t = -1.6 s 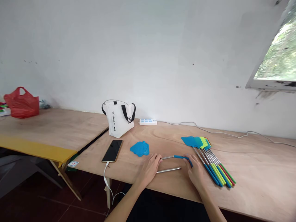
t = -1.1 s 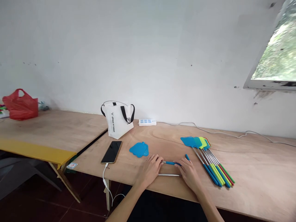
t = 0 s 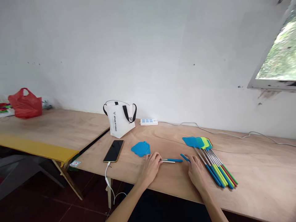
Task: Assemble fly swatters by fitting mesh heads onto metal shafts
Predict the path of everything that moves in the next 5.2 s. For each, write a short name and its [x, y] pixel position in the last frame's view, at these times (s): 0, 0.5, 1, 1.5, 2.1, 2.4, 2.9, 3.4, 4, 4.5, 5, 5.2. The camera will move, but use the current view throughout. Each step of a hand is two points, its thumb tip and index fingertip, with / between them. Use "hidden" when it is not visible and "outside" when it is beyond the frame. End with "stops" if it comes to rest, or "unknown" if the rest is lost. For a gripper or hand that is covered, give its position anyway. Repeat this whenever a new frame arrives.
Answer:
metal shaft with blue grip: [181, 160] [171, 159] [171, 163] [167, 165] [167, 163] [170, 161] stops
right hand: [191, 164]/[184, 156] [188, 167]/[178, 158] [186, 165]/[178, 159] [179, 165]/[172, 165] [177, 166]/[173, 161] [181, 163]/[178, 162] [183, 165]/[177, 159] [179, 166]/[173, 165] [178, 166]/[173, 167] stops

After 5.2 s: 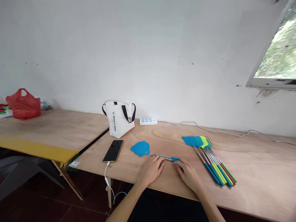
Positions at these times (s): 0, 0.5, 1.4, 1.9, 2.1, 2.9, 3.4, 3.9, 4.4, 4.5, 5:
metal shaft with blue grip: [169, 157] [169, 157] [169, 157] [169, 155] [169, 155] [169, 156] [169, 155] [169, 155] [171, 162] [171, 162] [168, 171]
metal shaft with blue grip: [170, 160] [170, 160] [170, 159] [170, 158] [170, 158] [169, 158] [167, 165] [167, 171] [176, 165] stops
blue mesh swatter head: [140, 149] [140, 149] [140, 149] [140, 149] [140, 149] [138, 152] [136, 153] [144, 148] [147, 151] stops
left hand: [163, 163]/[165, 163] [163, 164]/[165, 162] [163, 164]/[165, 161] [163, 164]/[165, 160] [163, 162]/[165, 162] [141, 155]/[139, 155] [136, 155]/[135, 143] [144, 142]/[142, 145] [148, 141]/[146, 147] [147, 141]/[146, 147] [148, 144]/[145, 149]
right hand: [177, 165]/[173, 167] [177, 165]/[173, 167] [177, 165]/[174, 167] [178, 165]/[173, 166] [178, 165]/[174, 165] [179, 164]/[175, 159] [172, 167]/[168, 163] [164, 171]/[161, 173] [174, 166]/[166, 157] [175, 166]/[167, 156] [172, 166]/[165, 157]

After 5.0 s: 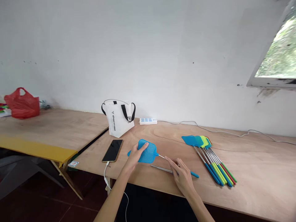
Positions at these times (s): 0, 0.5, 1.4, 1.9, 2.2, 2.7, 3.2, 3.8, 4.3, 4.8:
metal shaft with blue grip: [168, 171] [169, 177] [169, 177] [168, 178] [168, 178] [169, 176] [169, 175] [169, 174] [171, 172] [171, 172]
metal shaft with blue grip: [177, 165] [181, 168] [184, 169] [170, 163] [169, 164] [169, 164] [169, 164] [170, 164] [173, 163] [172, 163]
blue mesh swatter head: [147, 152] [151, 156] [155, 157] [141, 155] [141, 158] [140, 159] [140, 159] [141, 159] [146, 154] [145, 155]
blue mesh swatter head: [134, 154] [134, 154] [134, 154] [137, 147] [139, 149] [138, 148] [136, 148] [135, 147] [133, 148] [131, 145]
left hand: [148, 143]/[145, 149] [153, 147]/[148, 154] [157, 149]/[151, 156] [143, 146]/[140, 146] [142, 151]/[141, 148] [134, 149]/[137, 147] [133, 150]/[130, 145] [131, 149]/[129, 145] [132, 149]/[127, 144] [130, 148]/[128, 138]
right hand: [172, 165]/[165, 157] [170, 165]/[165, 161] [172, 164]/[166, 162] [163, 171]/[161, 170] [162, 176]/[160, 175] [163, 173]/[159, 172] [163, 172]/[158, 171] [163, 172]/[159, 170] [165, 168]/[162, 167] [165, 169]/[161, 168]

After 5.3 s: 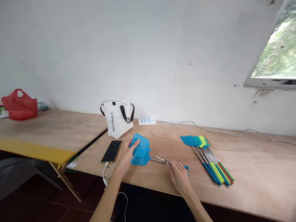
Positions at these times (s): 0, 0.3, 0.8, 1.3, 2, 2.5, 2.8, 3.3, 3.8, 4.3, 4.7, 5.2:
metal shaft with blue grip: [172, 165] [173, 165] [171, 165] [171, 166] [178, 173] [180, 173] [181, 174] [172, 170] [167, 167] [173, 162] [171, 161] [170, 160]
metal shaft with blue grip: [168, 163] [169, 163] [169, 163] [169, 163] [169, 163] [169, 163] [169, 163] [169, 163] [168, 163] [170, 155] stops
blue mesh swatter head: [141, 159] [140, 159] [140, 159] [140, 159] [140, 159] [140, 159] [140, 159] [142, 157] [144, 155] [143, 150] [144, 149] [145, 147]
blue mesh swatter head: [140, 146] [145, 148] [145, 148] [145, 150] [148, 160] [149, 164] [152, 164] [142, 161] [137, 162] [146, 159] [145, 157] [145, 156]
left hand: [140, 140]/[140, 141] [145, 141]/[144, 141] [146, 143]/[145, 143] [146, 144]/[145, 146] [151, 159]/[147, 159] [156, 151]/[150, 159] [158, 152]/[152, 160] [149, 148]/[143, 155] [145, 152]/[143, 152] [147, 157]/[148, 151] [145, 154]/[144, 147] [145, 153]/[144, 148]
right hand: [170, 165]/[164, 163] [170, 165]/[165, 160] [169, 166]/[164, 160] [168, 166]/[163, 161] [165, 168]/[160, 163] [167, 169]/[161, 168] [166, 169]/[161, 169] [163, 169]/[160, 165] [166, 166]/[165, 166] [176, 164]/[173, 161] [185, 167]/[175, 161] [183, 164]/[179, 155]

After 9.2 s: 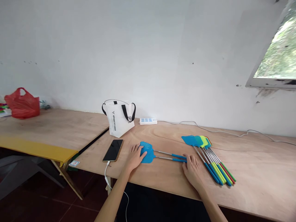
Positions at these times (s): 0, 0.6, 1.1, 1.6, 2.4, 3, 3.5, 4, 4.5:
left hand: [146, 152]/[144, 148] [146, 152]/[143, 146] [145, 151]/[143, 148] [120, 148]/[110, 143] [122, 148]/[116, 142] [139, 147]/[136, 142] [143, 151]/[141, 145] [127, 146]/[121, 141] [124, 148]/[117, 142]

